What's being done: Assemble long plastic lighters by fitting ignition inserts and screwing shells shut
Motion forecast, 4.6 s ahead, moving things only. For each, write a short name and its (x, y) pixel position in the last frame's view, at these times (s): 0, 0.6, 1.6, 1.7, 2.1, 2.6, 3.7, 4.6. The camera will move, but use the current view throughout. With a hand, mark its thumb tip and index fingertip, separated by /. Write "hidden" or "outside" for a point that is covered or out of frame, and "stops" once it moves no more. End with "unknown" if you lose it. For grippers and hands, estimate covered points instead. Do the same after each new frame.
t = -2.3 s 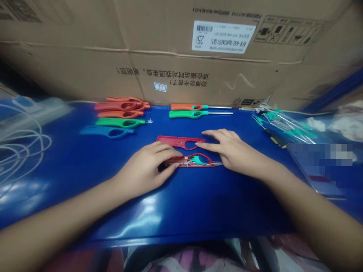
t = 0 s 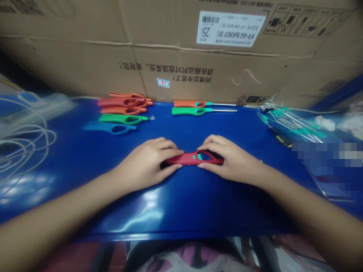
red lighter body with metal nozzle: (193, 162) (192, 162) (191, 158) (192, 158) (195, 150) (195, 148) (194, 163) (194, 148)
red lighter shell half: (192, 158) (191, 158) (191, 155) (192, 155) (195, 148) (195, 146) (194, 162) (194, 147)
left hand: (179, 165)/(184, 158) (179, 165)/(182, 157) (181, 162)/(181, 154) (182, 163)/(183, 154) (180, 159)/(183, 147) (178, 157)/(183, 148) (187, 170)/(192, 158) (178, 155)/(181, 145)
right hand: (200, 166)/(197, 155) (201, 165)/(196, 152) (207, 159)/(204, 157) (208, 158)/(205, 157) (216, 152)/(214, 149) (215, 149)/(215, 142) (205, 167)/(199, 161) (216, 152)/(210, 145)

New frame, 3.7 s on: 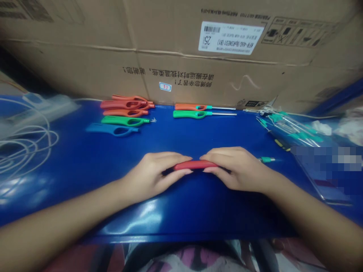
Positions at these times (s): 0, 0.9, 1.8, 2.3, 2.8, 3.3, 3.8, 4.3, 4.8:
red lighter body with metal nozzle: (195, 165) (195, 151) (185, 152) (186, 157) (183, 160) (184, 163) (185, 157) (190, 153) (189, 156)
red lighter shell half: (195, 164) (195, 149) (183, 151) (185, 156) (182, 160) (183, 163) (184, 157) (189, 153) (188, 156)
left hand: (189, 173)/(193, 161) (179, 157)/(183, 148) (176, 157)/(185, 146) (181, 163)/(188, 153) (186, 170)/(182, 168) (186, 172)/(186, 170) (182, 164)/(189, 154) (186, 164)/(184, 157) (186, 165)/(183, 161)
right hand: (206, 170)/(199, 164) (216, 155)/(211, 148) (227, 147)/(225, 136) (212, 155)/(210, 151) (212, 160)/(209, 155) (214, 160)/(210, 158) (210, 156)/(208, 152) (217, 150)/(212, 145) (216, 153)/(212, 150)

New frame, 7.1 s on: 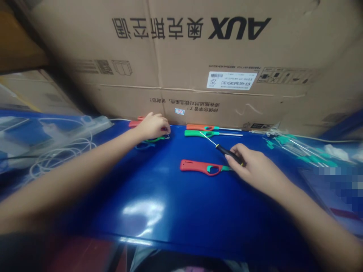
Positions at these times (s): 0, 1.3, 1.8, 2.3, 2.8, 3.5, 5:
black and yellow screwdriver: (225, 152) (225, 153) (225, 153) (229, 156) (218, 152) (217, 149) (219, 157)
small metal screw: hidden hidden hidden hidden (190, 157) (190, 157) (190, 173)
left hand: (167, 132)/(168, 134) (169, 139)/(170, 139) (175, 137)/(174, 137) (185, 149)/(181, 150) (188, 164)/(186, 159) (187, 171)/(188, 161) (191, 177)/(194, 177)
right hand: (228, 158)/(233, 159) (227, 160)/(233, 161) (226, 161)/(231, 161) (234, 145)/(231, 149) (232, 142)/(226, 148) (233, 142)/(226, 143) (235, 147)/(228, 151)

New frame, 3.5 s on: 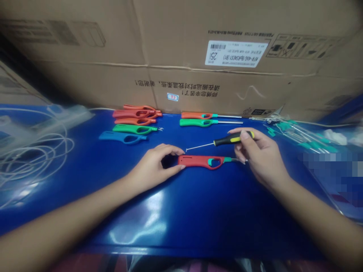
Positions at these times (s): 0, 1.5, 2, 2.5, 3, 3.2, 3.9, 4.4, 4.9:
red lighter body with metal nozzle: (201, 161) (203, 165) (199, 166) (201, 167) (204, 166) (206, 168) (208, 172) (212, 173) (213, 174)
red lighter shell half: (200, 161) (202, 165) (198, 166) (200, 167) (204, 166) (205, 168) (207, 171) (210, 173) (212, 174)
black and yellow screwdriver: (222, 141) (227, 153) (221, 158) (218, 148) (230, 140) (227, 141) (218, 151) (221, 153) (226, 150)
small metal screw: (187, 150) (188, 171) (191, 177) (189, 178) (193, 176) (192, 175) hidden hidden hidden
left hand: (184, 166)/(185, 155) (190, 175)/(193, 174) (193, 181)/(195, 181) (195, 182)/(193, 181) (191, 181)/(195, 159) (190, 179)/(197, 164) (195, 187)/(200, 170) (201, 188)/(206, 174) (204, 184)/(211, 176)
right hand: (239, 132)/(229, 133) (242, 137)/(233, 143) (215, 161)/(213, 146) (209, 163)/(214, 118) (217, 151)/(240, 113) (216, 152)/(238, 115) (208, 165)/(223, 129) (215, 166)/(221, 132) (216, 163)/(224, 130)

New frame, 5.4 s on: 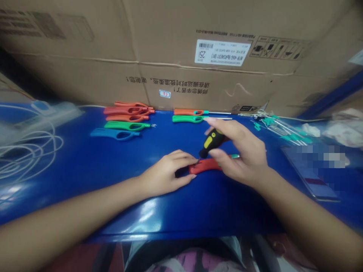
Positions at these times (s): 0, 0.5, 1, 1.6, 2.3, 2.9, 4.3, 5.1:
right hand: (208, 152)/(204, 122) (215, 138)/(208, 117) (217, 140)/(205, 123) (211, 142)/(205, 126) (213, 139)/(205, 123) (214, 143)/(201, 130) (214, 142)/(201, 125) (209, 146)/(202, 126)

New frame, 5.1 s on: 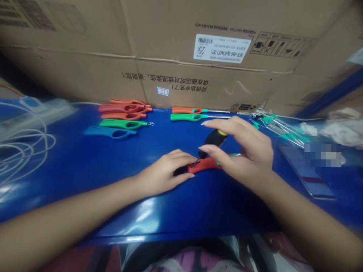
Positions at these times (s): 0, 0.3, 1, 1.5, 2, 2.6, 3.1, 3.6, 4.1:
black and yellow screwdriver: (210, 142) (211, 141) (211, 144) (210, 141) (205, 144) (205, 142) (209, 146) (208, 150) (204, 143)
right hand: (208, 145)/(200, 124) (212, 140)/(202, 123) (211, 144)/(199, 129) (218, 138)/(202, 115) (208, 147)/(196, 126) (214, 141)/(196, 119) (204, 149)/(197, 133) (205, 153)/(193, 136) (212, 146)/(193, 126)

